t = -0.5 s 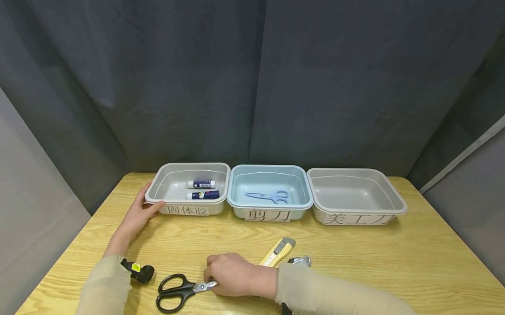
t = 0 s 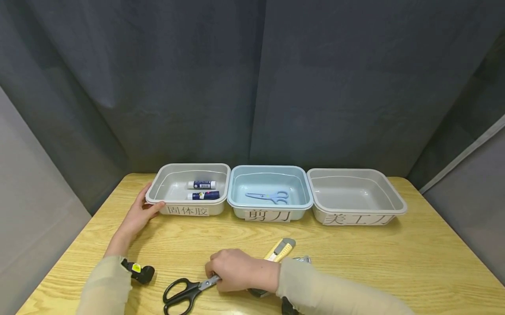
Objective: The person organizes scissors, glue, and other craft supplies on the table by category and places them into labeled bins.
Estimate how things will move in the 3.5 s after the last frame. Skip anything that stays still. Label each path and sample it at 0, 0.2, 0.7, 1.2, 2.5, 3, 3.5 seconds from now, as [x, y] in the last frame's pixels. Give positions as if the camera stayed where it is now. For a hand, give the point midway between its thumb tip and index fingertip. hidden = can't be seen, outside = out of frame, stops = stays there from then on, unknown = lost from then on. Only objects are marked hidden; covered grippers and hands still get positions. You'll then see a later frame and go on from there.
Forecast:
black-handled scissors: [200, 287] [201, 283] [207, 276] [219, 266] [255, 211] [262, 197] [266, 190]
right hand: [226, 277] [226, 274] [224, 271] [233, 259] [266, 209] [275, 196] [279, 190]

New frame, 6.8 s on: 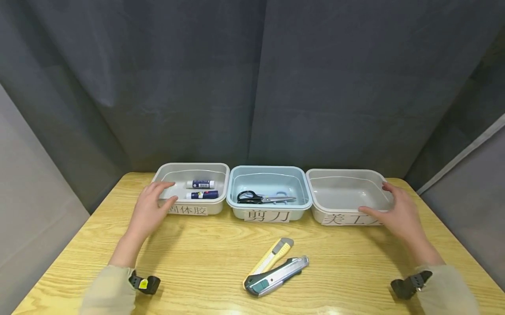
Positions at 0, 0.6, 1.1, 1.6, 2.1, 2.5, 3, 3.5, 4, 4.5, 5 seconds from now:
green and silver utility knife: [276, 276] [276, 276] [276, 276] [276, 276] [280, 276] [280, 275] [284, 274] [292, 260] [307, 243] [311, 226] [317, 209]
left hand: [185, 190] [220, 204] [243, 217] [275, 248] [287, 280] [284, 276] [284, 274] [290, 260] [303, 243] [308, 226] [316, 210]
right hand: [377, 194] [390, 198] [384, 203] [385, 203] [388, 202] [389, 202] stops

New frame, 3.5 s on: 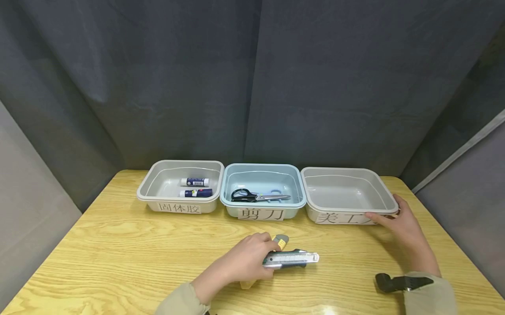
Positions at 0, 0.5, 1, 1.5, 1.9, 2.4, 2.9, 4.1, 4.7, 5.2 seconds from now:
green and silver utility knife: [285, 259] [300, 242] [304, 225] [311, 208] [319, 200] [329, 195] [335, 189] [337, 198] [333, 202] [333, 203]
left hand: [283, 259] [296, 242] [301, 225] [310, 209] [319, 201] [326, 196] [332, 191] [339, 195] stops

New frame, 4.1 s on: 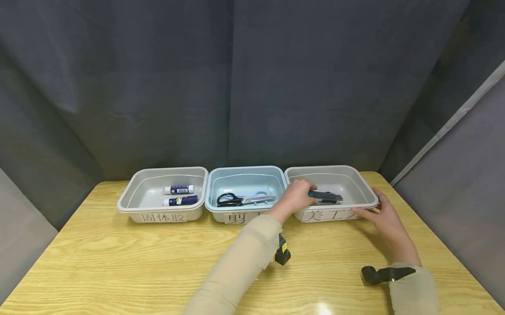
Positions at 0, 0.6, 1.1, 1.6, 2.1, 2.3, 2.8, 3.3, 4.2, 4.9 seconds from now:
yellow utility knife: [246, 264] [246, 264] [246, 264] [246, 264] [246, 264] [246, 264] [246, 264] [246, 264] [251, 264] [260, 253]
left hand: [323, 193] [319, 196] [320, 193] [323, 187] [312, 192] [305, 199] [292, 217] [277, 235] [262, 260] [265, 249]

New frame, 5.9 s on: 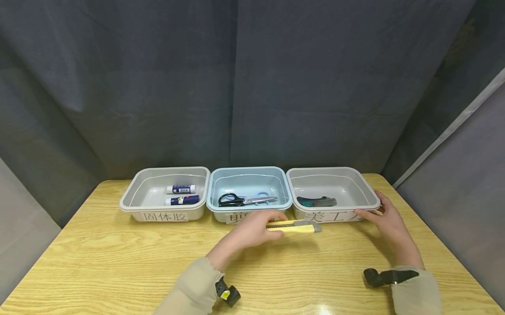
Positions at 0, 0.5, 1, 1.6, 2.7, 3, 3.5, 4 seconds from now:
yellow utility knife: [287, 227] [297, 214] [308, 200] [318, 189] [321, 189] [318, 189] [320, 195] [323, 197]
left hand: [292, 227] [297, 214] [303, 203] [313, 192] [319, 189] [316, 190] [318, 188] [327, 186]

